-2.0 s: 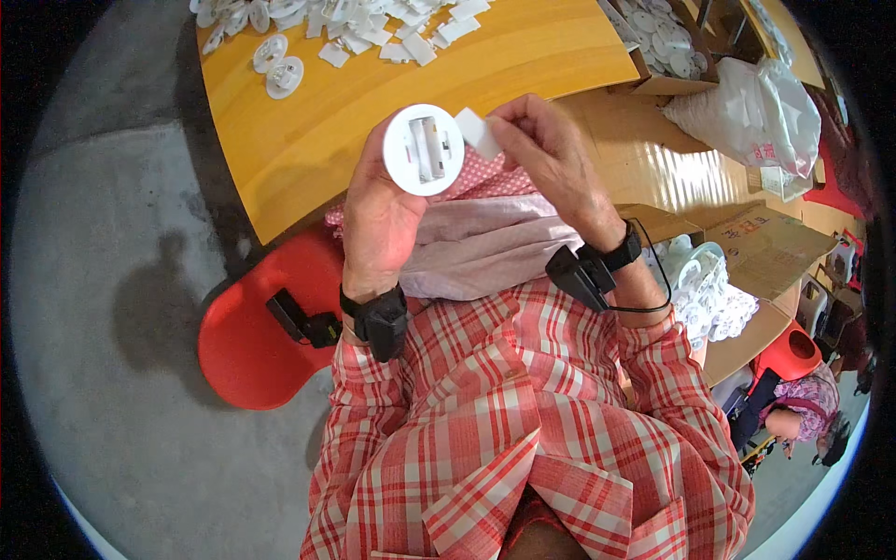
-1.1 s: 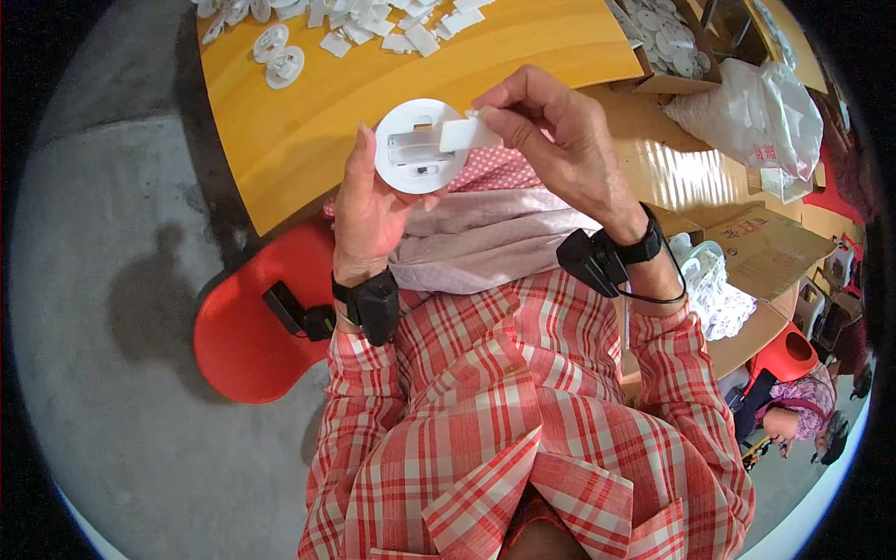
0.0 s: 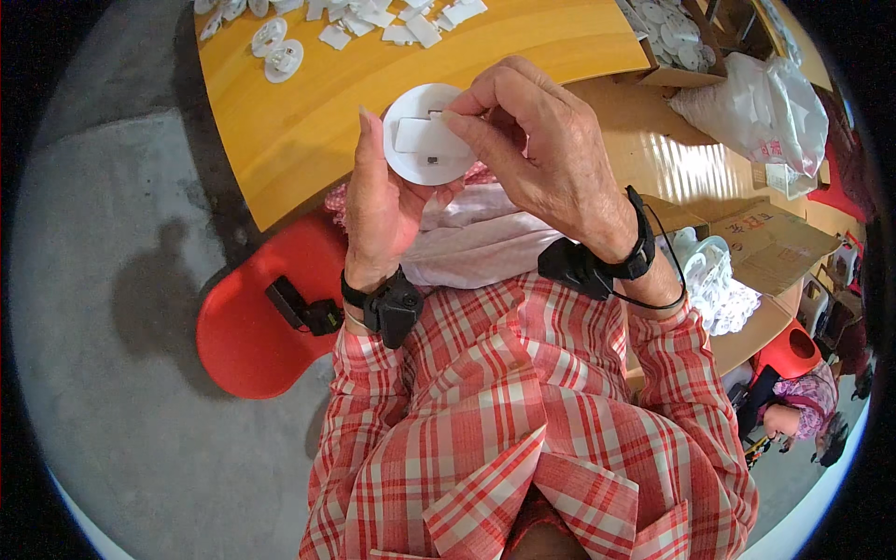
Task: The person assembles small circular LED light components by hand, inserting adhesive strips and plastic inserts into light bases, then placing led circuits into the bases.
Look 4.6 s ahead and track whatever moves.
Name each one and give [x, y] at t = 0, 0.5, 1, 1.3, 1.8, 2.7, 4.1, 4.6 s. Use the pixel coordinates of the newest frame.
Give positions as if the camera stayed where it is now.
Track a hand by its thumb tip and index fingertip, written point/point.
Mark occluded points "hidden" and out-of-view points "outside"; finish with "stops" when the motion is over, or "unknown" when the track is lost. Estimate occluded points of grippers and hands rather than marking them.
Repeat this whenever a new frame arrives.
round white plastic light base: [283, 60] [283, 60] [283, 60] [283, 60] [283, 60] [283, 60] [296, 73] [319, 111]
left hand: [349, 115]/[436, 107] [344, 114]/[432, 107] [344, 113]/[432, 108] [346, 109]/[431, 108] [375, 103]/[426, 105] [439, 116]/[431, 98] [304, 79]/[284, 64] [322, 118]/[309, 107]
right hand: [466, 126]/[481, 111] [466, 124]/[475, 111] [468, 127]/[473, 115] [467, 134]/[473, 119] [476, 149]/[478, 105] [468, 147]/[476, 116] [579, 32]/[573, 29] [455, 59]/[461, 29]

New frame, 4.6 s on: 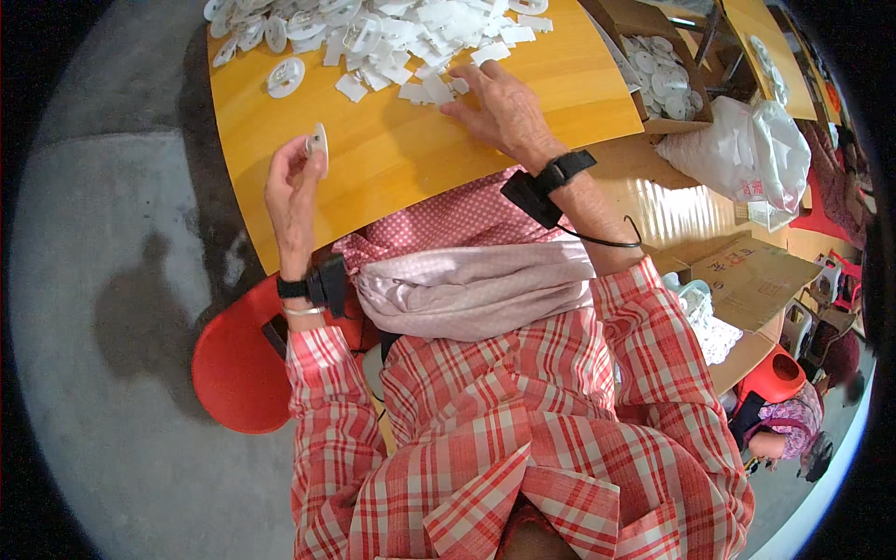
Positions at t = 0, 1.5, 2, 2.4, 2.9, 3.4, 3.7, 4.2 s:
round white plastic light base: [319, 147] [396, 191] [416, 206] [423, 208] [428, 202] [431, 202] stops
white rectangular battery cover: [437, 90] [446, 169] [444, 188] [449, 180] [427, 199] stops
left hand: [321, 154]/[308, 141] [335, 197]/[384, 164] [360, 217]/[379, 158] [412, 246]/[385, 163] [427, 245]/[390, 164] [430, 244]/[393, 163] [431, 243]/[397, 164] [428, 234]/[396, 163]
right hand: [450, 106]/[458, 77] [471, 159]/[468, 153] [462, 175]/[469, 166] [470, 174]/[476, 161] [451, 189]/[467, 174] [452, 188]/[467, 173] [456, 188]/[469, 176] [478, 199]/[469, 184]

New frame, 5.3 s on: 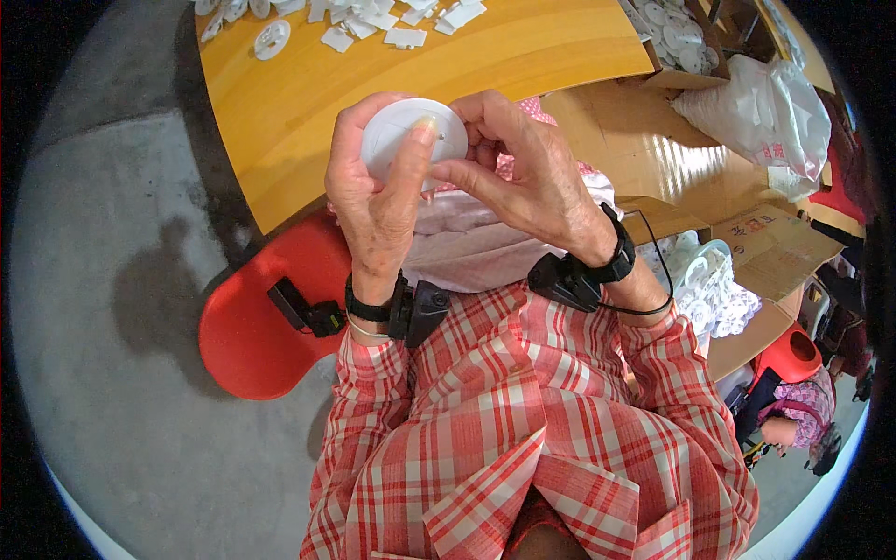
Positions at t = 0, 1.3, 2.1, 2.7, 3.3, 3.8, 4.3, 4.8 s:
round white plastic light base: [414, 144] [693, 16] hidden hidden hidden hidden hidden hidden
round white plastic light base: [272, 39] [272, 39] [277, 90] [311, 137] [366, 143] [391, 147] [416, 148] [406, 137]
white rectangular battery cover: [405, 38] [405, 38] [393, 34] [384, 55] [404, 112] [420, 156] [415, 141] [402, 142]
left hand: [424, 128]/[396, 102] [297, 93]/[303, 91] [276, 92]/[266, 82] [284, 154]/[306, 123] [306, 167]/[350, 113] [321, 173]/[363, 111] [390, 182]/[391, 109] [396, 182]/[379, 106]
right hand: [442, 172]/[458, 129] [712, 39]/[698, 35] [416, 47]/[415, 34] [405, 58]/[415, 45] [446, 78]/[442, 83] [441, 130]/[444, 136] [444, 115]/[452, 105] [441, 122]/[453, 105]

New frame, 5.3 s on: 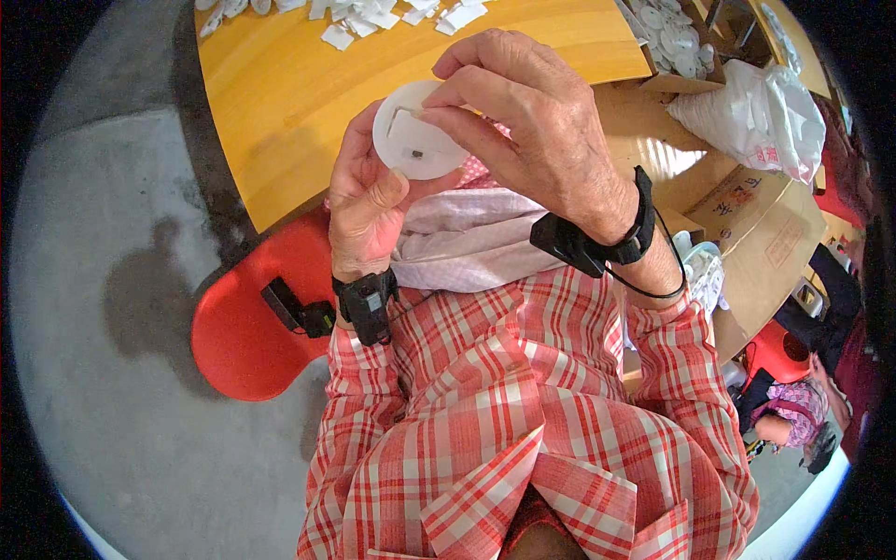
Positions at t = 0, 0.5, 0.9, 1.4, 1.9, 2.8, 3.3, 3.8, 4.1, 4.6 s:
round white plastic light base: [421, 130] [414, 122] [417, 120] [411, 127] [418, 112] [442, 114] [443, 110] [460, 119] [499, 129] [712, 18]
white rectangular battery cover: [421, 132] [412, 119] [412, 119] [410, 134] [417, 131] [437, 130] [428, 128] [449, 132] [489, 136] hidden
left hand: [402, 169]/[392, 100] [380, 156]/[378, 97] [382, 163]/[373, 93] [381, 130]/[382, 106] [402, 110]/[383, 97] [431, 106]/[418, 93] [450, 111]/[421, 91] [462, 117]/[444, 104] [464, 123]/[456, 100] [314, 86]/[317, 83]
right hand: [450, 115]/[454, 97] [452, 139]/[428, 99] [457, 138]/[434, 100] [458, 161]/[422, 111] [439, 161]/[458, 124] [461, 153]/[469, 123] [468, 153]/[472, 120] [483, 143]/[487, 122] [524, 134]/[524, 110] [725, 45]/[708, 36]

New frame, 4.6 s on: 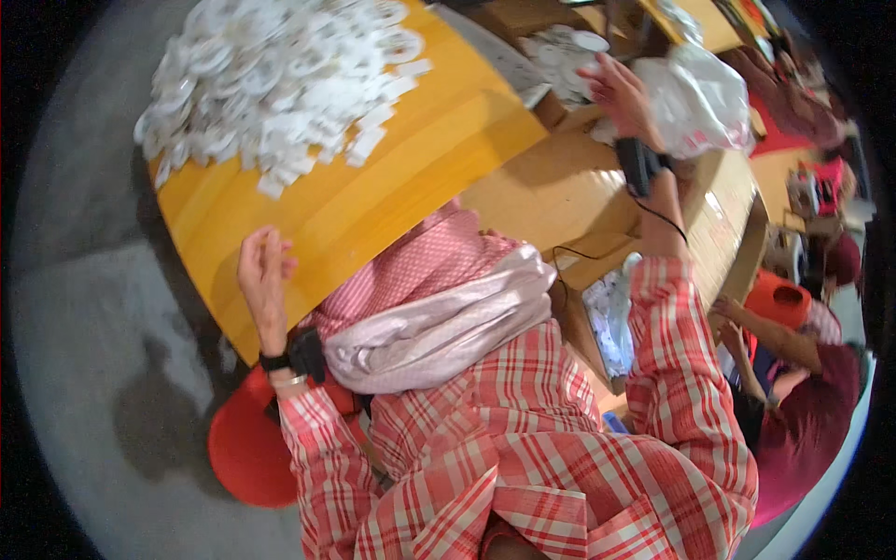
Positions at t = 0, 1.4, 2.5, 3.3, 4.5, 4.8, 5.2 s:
round white plastic light base: hidden hidden hidden hidden [314, 279] [329, 285] [337, 273]
white rectangular battery cover: hidden hidden hidden [377, 126] [399, 155] [413, 144] [409, 163]
left hand: [275, 230]/[277, 225] [203, 117]/[162, 95] [167, 110]/[169, 83] [254, 173]/[247, 169] [263, 271]/[314, 236] [296, 283]/[328, 257] [322, 281]/[327, 247]
right hand: [609, 63]/[594, 62] [418, 171]/[412, 159] [394, 168]/[386, 149] [412, 151]/[412, 145] [395, 168]/[398, 136] [416, 156]/[418, 130] [426, 169]/[417, 144]

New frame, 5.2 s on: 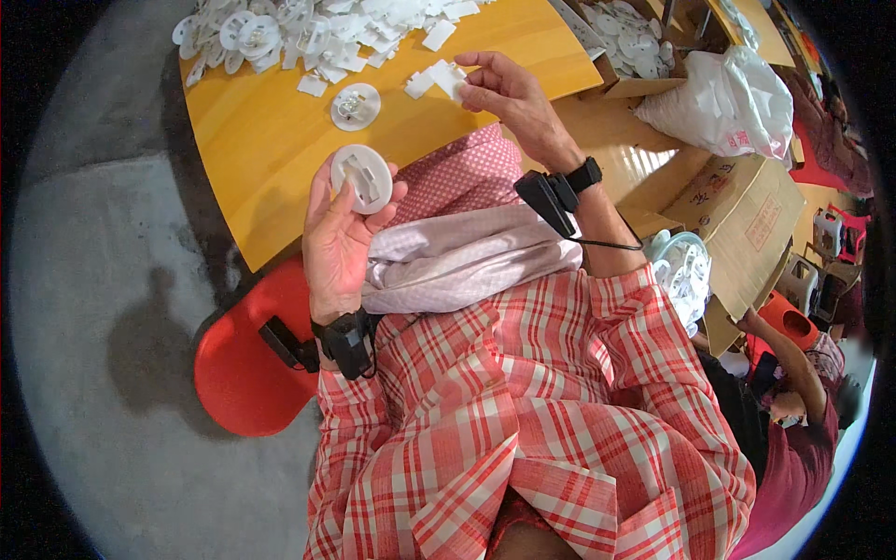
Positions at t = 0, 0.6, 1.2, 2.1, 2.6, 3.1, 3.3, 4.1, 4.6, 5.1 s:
round white plastic light base: [361, 178] [378, 173] [402, 247] [421, 194] [411, 169] [402, 172] [397, 173] [407, 185] stops
white rectangular battery cover: [448, 80] [437, 102] [414, 179] [427, 129] [447, 146] [449, 155] [443, 166] [416, 183] stops
left hand: [345, 183]/[353, 153] [361, 180]/[360, 145] [390, 179]/[421, 201] [374, 162]/[411, 161] [359, 164]/[393, 141] [367, 186]/[384, 156] [366, 199]/[384, 160] [441, 238]/[374, 145] [442, 238]/[372, 143] [422, 212]/[381, 150]
right hand: [464, 88]/[457, 65] [456, 116]/[442, 92] [435, 151]/[412, 149] [452, 135]/[456, 127] [473, 143]/[477, 140] [476, 152]/[476, 147] [468, 159]/[468, 153] [453, 183]/[467, 178] [447, 183]/[464, 177] [442, 188]/[458, 177]

